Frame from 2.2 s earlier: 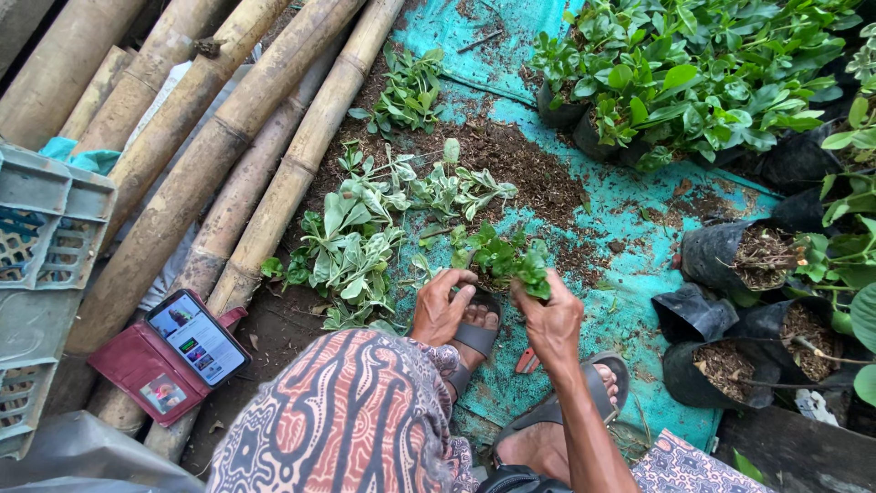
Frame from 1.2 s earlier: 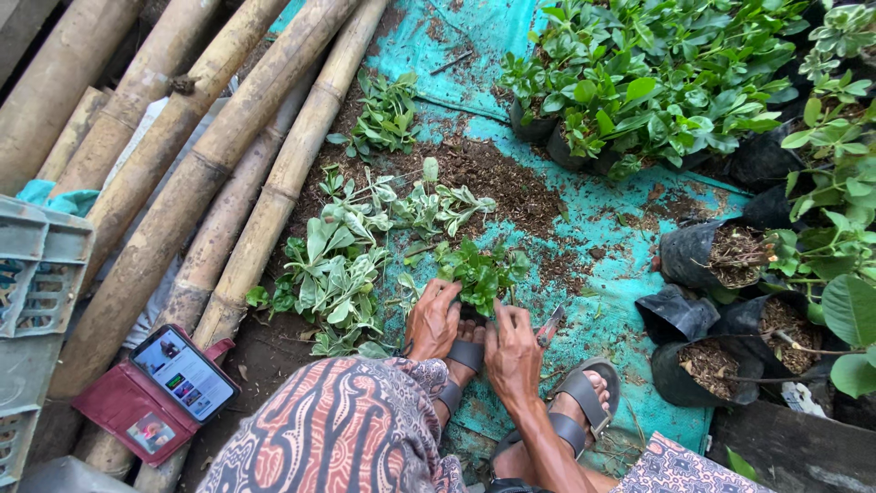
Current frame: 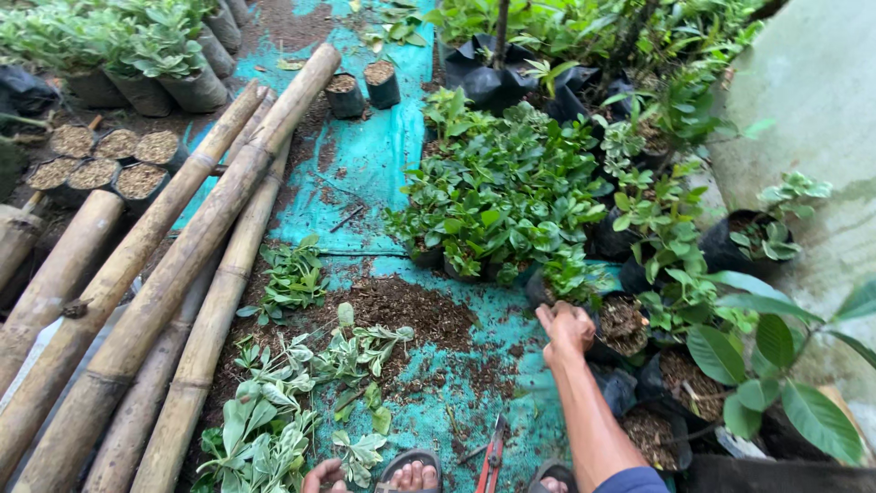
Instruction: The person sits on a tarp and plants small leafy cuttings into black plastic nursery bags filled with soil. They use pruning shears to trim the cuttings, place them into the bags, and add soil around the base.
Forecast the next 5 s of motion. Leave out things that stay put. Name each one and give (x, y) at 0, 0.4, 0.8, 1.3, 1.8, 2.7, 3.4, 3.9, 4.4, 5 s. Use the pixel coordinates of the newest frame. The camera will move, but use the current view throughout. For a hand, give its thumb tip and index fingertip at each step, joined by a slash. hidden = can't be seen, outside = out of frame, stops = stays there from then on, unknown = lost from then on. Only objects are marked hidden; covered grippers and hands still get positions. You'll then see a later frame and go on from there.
black nursery bag with green cuttings: (565, 283) (550, 260) (569, 255) stops
small soil-filled black nursery bag: (344, 95) (344, 95) (344, 95) (344, 95) (344, 95) (361, 105) (307, 153) (404, 280) (479, 378) (479, 290)
small soil-filled black nursery bag: (382, 84) (382, 84) (382, 84) (382, 84) (382, 84) (402, 93) (360, 177) hidden hidden (536, 281)
left hand: (350, 458)/(342, 433) outside/(344, 473) (321, 451)/(322, 437) (228, 337)/(226, 319) (251, 300)/(231, 267) (269, 315)/(247, 274) (268, 290)/(243, 255) unknown
right hand: (560, 298)/(558, 300) (557, 270)/(560, 273) (531, 302)/(526, 307) (455, 305)/(452, 305) (382, 161)/(379, 153) (389, 108)/(387, 108) (364, 160)/(364, 152) (476, 340)/(476, 331) (514, 379)/(510, 366) (514, 299)/(510, 294)

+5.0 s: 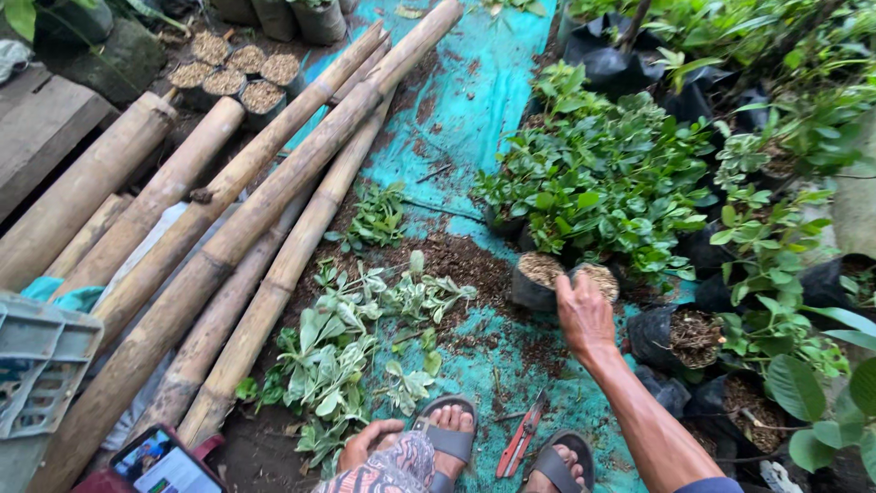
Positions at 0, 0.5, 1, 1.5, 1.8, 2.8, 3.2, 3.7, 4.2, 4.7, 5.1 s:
small soil-filled black nursery bag: (538, 281) (535, 299) (472, 368) (477, 373) stops
small soil-filled black nursery bag: (595, 286) (599, 304) (591, 307) stops
red-handled pruning shears: (521, 435) (521, 435) (521, 435) (521, 435) (521, 435) (536, 419) (551, 407) (564, 389) (539, 439) (514, 490) (514, 490)
variegated leafy cutting: (438, 294) (438, 294) (438, 294) (438, 294) (463, 299) (445, 307) (469, 341) (475, 371) (468, 346) (456, 360) (448, 361)
left hand: (403, 443)/(403, 424) (409, 452)/(413, 437) (461, 362)/(454, 340) (418, 338)/(419, 331) (462, 309)/(463, 286) (424, 319)/(429, 314) (437, 352)/(441, 351) (442, 368)/(449, 367) (452, 373)/(458, 375) (467, 404)/(471, 392) (461, 394)/(460, 384)
right hand: (569, 298)/(566, 292) (557, 311)/(553, 307) (490, 393)/(492, 380) (547, 408)/(558, 401) (546, 416)/(548, 406) (542, 399)/(545, 399) (518, 412)/(530, 370) (541, 388)/(549, 356) (490, 426)/(496, 408) (468, 410)/(464, 413) (483, 417)/(479, 413)

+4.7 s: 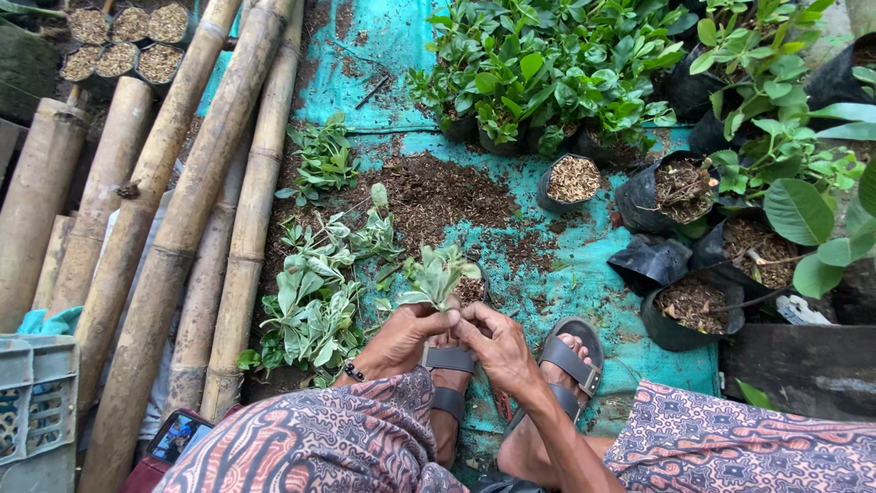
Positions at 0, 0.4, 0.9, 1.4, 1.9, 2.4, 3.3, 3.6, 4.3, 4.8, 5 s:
small soil-filled black nursery bag: (467, 286) (467, 286) (467, 286) (467, 286) (467, 286) (467, 286) (467, 286) (467, 286) (465, 270) (470, 262) (470, 262)
red-handled pruning shears: (501, 398) (501, 398) (499, 357) (481, 331) (477, 328) (479, 345) (481, 371) stops
variegated leafy cutting: (437, 278) (430, 281) (422, 278) (436, 282) (447, 284) (454, 286) (447, 271) (444, 245) (411, 243) (436, 236) (438, 232)
left hand: (454, 317)/(457, 304) (447, 309)/(445, 300) (443, 305)/(442, 294) (452, 310)/(450, 300) (462, 311)/(462, 304) (468, 312)/(467, 308) (461, 299)/(463, 289) (464, 270)/(462, 258) (430, 254)/(416, 255) (440, 245)/(438, 241) (445, 242)/(443, 234)
right hand: (456, 323)/(456, 327) (476, 324)/(473, 322) (493, 351)/(503, 343) (475, 334)/(484, 320) (476, 331)/(488, 301) (480, 327)/(485, 302) (496, 316)/(497, 302) (466, 274)/(467, 274) (490, 277)/(493, 294) (527, 292)/(530, 293) (516, 312)/(518, 305)

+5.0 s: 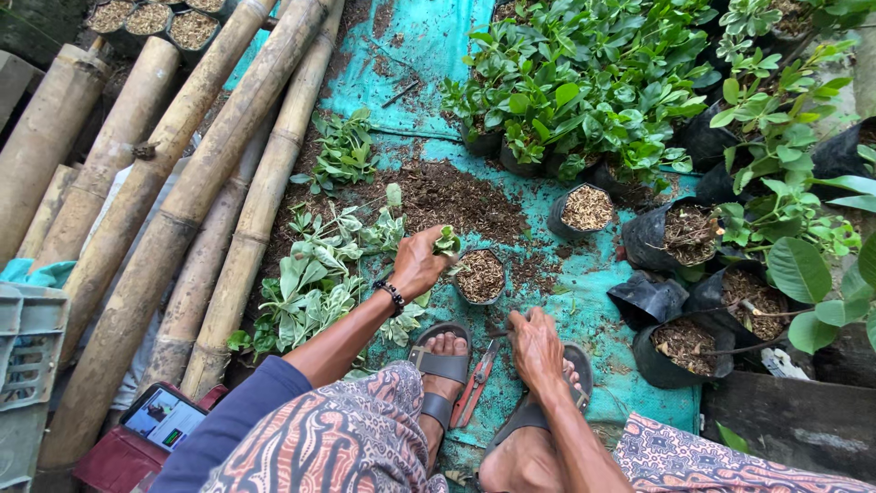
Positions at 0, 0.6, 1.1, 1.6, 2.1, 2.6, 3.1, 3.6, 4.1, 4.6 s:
variegated leafy cutting: (446, 242) (462, 237) (456, 238) (463, 242) (470, 250) (484, 277) (495, 248) (494, 246) (496, 247) (486, 249)
small thin stick: (498, 333) (479, 245) (480, 246) (481, 248) (486, 254) (504, 269) (506, 278) (502, 263) hidden hidden
left hand: (452, 254)/(452, 246) (453, 244)/(465, 226) (446, 248)/(456, 230) (451, 250)/(463, 230) (456, 256)/(471, 237) (479, 289)/(487, 280) (481, 237)/(497, 233) (478, 246)/(495, 231) (477, 245)/(495, 232) (475, 258)/(473, 227)
right hand: (511, 332)/(513, 325) (495, 251)/(498, 248) (481, 260)/(482, 256) (493, 260)/(494, 260) (492, 260)/(495, 254) (509, 270)/(514, 266) (515, 280)/(518, 276) (507, 268)/(511, 266) (497, 278)/(504, 280) (496, 275)/(502, 271)

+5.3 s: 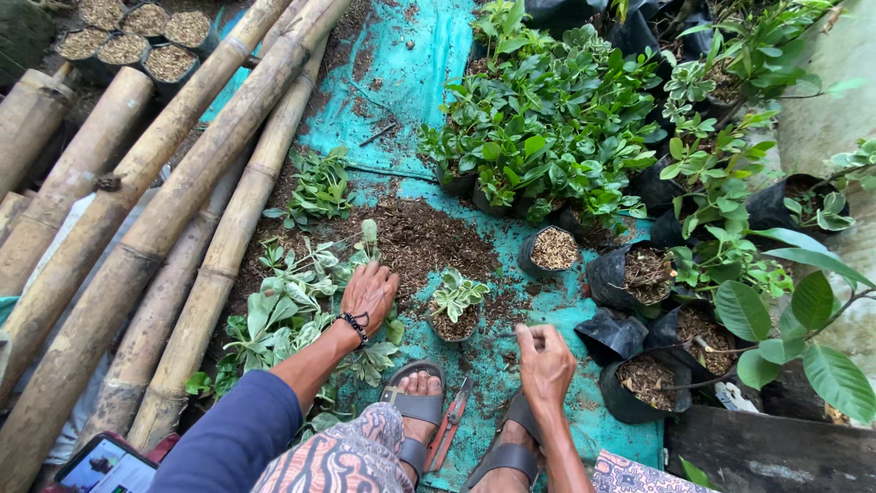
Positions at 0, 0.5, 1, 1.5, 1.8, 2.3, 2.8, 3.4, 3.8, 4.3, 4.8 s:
variegated leafy cutting: (359, 267) (429, 250) (463, 291) (465, 283) (477, 282) (484, 300) (528, 295) (501, 291) (528, 263) (575, 215) (610, 263)
left hand: (390, 285)/(390, 284) (382, 262)/(383, 254) (412, 288)/(414, 280) (418, 280)/(420, 270) (422, 272)/(424, 263) (436, 284)/(438, 279) (447, 291)/(450, 281) (480, 304)/(485, 293) (497, 268)/(510, 256) (516, 176)/(514, 194) (536, 216)/(527, 219)
right hand: (520, 327)/(529, 336) (515, 349)/(527, 338) (526, 323)/(539, 303) (551, 315)/(563, 299) (589, 308)/(602, 294) (531, 286)/(534, 271) (553, 297)/(553, 293) (533, 290)/(537, 286) (560, 245)/(564, 235) (619, 196)/(623, 185) (629, 229)/(634, 218)

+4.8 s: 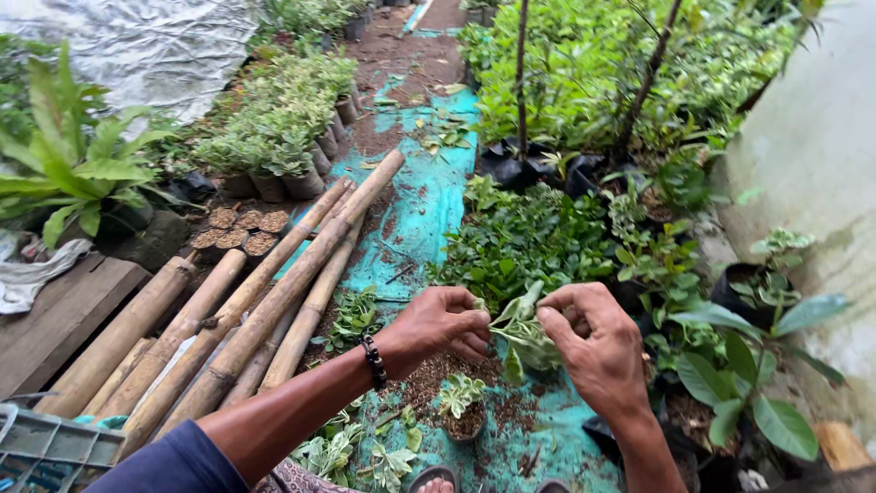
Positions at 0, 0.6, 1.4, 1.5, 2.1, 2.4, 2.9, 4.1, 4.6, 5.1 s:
small soil-filled black nursery bag: (463, 419) (463, 419) (463, 419) (463, 419) (463, 419) (463, 419) (459, 426) (462, 433) (469, 433) (468, 442)
variegated leafy cutting: (527, 334) (496, 305) (513, 341) (513, 346) (495, 408) (486, 404) (482, 414) (483, 418) (495, 415) (491, 424)
left hand: (489, 314)/(489, 319) (454, 305)/(457, 307) (472, 342)/(467, 337) (474, 347)/(467, 340) (471, 427)/(468, 375) (466, 410)/(457, 369) (454, 443)/(442, 395) (464, 408)/(462, 404) (477, 417)/(473, 412) (456, 431)/(453, 418)
right hand: (544, 313)/(548, 306) (600, 319)/(609, 327) (504, 357)/(508, 345) (514, 362)/(515, 353) (499, 421)/(508, 420) (492, 418)/(500, 409) (472, 448)/(498, 400) (485, 435)/(489, 419) (490, 439)/(497, 423) (490, 452)/(503, 431)

